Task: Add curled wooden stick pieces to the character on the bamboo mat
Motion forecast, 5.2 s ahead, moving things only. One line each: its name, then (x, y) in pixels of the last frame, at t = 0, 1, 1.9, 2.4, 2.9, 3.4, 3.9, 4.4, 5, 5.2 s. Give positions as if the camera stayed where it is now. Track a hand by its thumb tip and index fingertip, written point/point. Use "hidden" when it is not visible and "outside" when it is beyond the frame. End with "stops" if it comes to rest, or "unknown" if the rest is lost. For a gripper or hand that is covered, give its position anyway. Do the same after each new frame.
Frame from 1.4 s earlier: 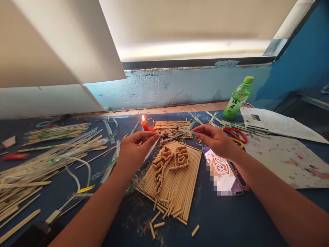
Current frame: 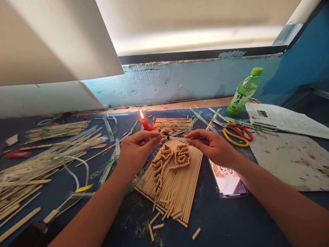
translucent glue stick with burnt tip: (181, 139) (182, 137) (181, 139) (205, 109) (207, 114) (203, 116) stops
short wooden stick piece: (164, 137) (162, 135) (162, 134) (162, 137) (165, 170) hidden hidden hidden hidden hidden
left hand: (162, 138)/(160, 136) (160, 136)/(159, 135) (160, 134)/(159, 134) (161, 138)/(160, 138) (164, 170)/(163, 174) (167, 173)/(167, 177) (167, 171)/(168, 174) stops
right hand: (191, 143)/(186, 140) (192, 140)/(188, 137) (191, 138)/(186, 142) (210, 119)/(206, 118) (211, 118)/(209, 118) (208, 121)/(206, 120) stops

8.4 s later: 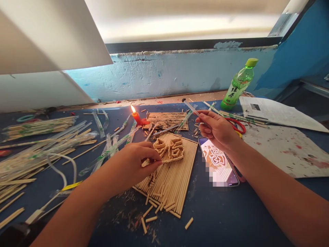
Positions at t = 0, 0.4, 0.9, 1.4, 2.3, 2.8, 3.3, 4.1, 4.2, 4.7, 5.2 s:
translucent glue stick with burnt tip: (192, 108) (192, 109) (192, 109) (192, 109) (192, 109) (191, 110) (192, 109) (187, 116) (186, 116) (158, 110) (141, 111)
short wooden stick piece: hidden hidden hidden hidden hidden hidden hidden (159, 144) (151, 137) (128, 122) (115, 119)
right hand: (199, 116)/(197, 114) (199, 116)/(198, 114) (199, 116)/(197, 115) (199, 116)/(197, 115) (198, 116)/(197, 115) (198, 116)/(197, 115) (198, 117)/(196, 115) (194, 121)/(192, 119) (193, 122)/(191, 120) (168, 114)/(167, 115) (147, 113)/(146, 112)

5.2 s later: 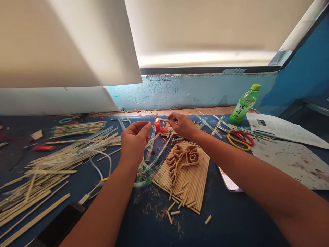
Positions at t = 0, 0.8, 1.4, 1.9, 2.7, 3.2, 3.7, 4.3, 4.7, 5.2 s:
translucent glue stick with burnt tip: (165, 120) (165, 119) (173, 119) (190, 136) (189, 139) (198, 131) (191, 139) (191, 138) (191, 137) (213, 120)
short wooden stick piece: (152, 126) (153, 126) (156, 124) (173, 132) (176, 134) (176, 135) (177, 134) (177, 135) (176, 135) (181, 145)
left hand: (152, 125)/(150, 124) (154, 125)/(151, 125) (156, 126)/(154, 126) (172, 132)/(170, 133) (176, 134)/(173, 135) (176, 135)/(173, 136) (177, 135)/(174, 136) (177, 135)/(174, 137) (176, 134)/(173, 138) (181, 148)/(180, 147)
right hand: (170, 122)/(168, 121) (170, 121)/(170, 123) (178, 120)/(175, 126) (199, 138)/(195, 142) (198, 140)/(194, 146) (204, 134)/(199, 139) (200, 140)/(194, 148) (199, 139)/(195, 147) (200, 139)/(196, 140) (217, 123)/(214, 125)

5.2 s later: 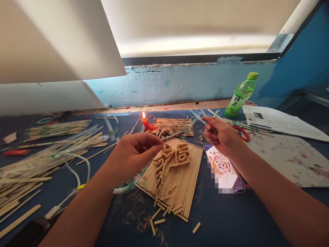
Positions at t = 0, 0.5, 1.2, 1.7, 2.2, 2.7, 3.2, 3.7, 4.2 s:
translucent glue stick with burnt tip: (204, 115) (198, 117) (199, 116) (199, 116) stops
short wooden stick piece: (164, 146) (168, 168) hidden hidden hidden hidden hidden hidden hidden
left hand: (164, 149)/(164, 148) (166, 168)/(168, 172) (166, 170)/(170, 173) (166, 169)/(169, 173) (165, 171)/(168, 175) (167, 169)/(169, 173) (166, 169)/(168, 174) (167, 168)/(169, 173) (167, 168)/(169, 172)
right hand: (208, 118)/(205, 120) (203, 122)/(200, 124) stops

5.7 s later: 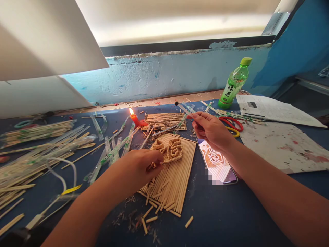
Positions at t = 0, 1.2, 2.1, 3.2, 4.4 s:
translucent glue stick with burnt tip: (186, 110) (185, 110) (185, 111) (185, 127) (184, 119)
left hand: (160, 165)/(159, 167) (159, 165)/(160, 169) (165, 184)/(166, 190) (164, 161)/(165, 162) (156, 145)/(153, 142)
right hand: (193, 115)/(190, 119) (192, 115)/(189, 119) (192, 115)/(189, 119) (191, 128)/(192, 134) (190, 122)/(192, 127)

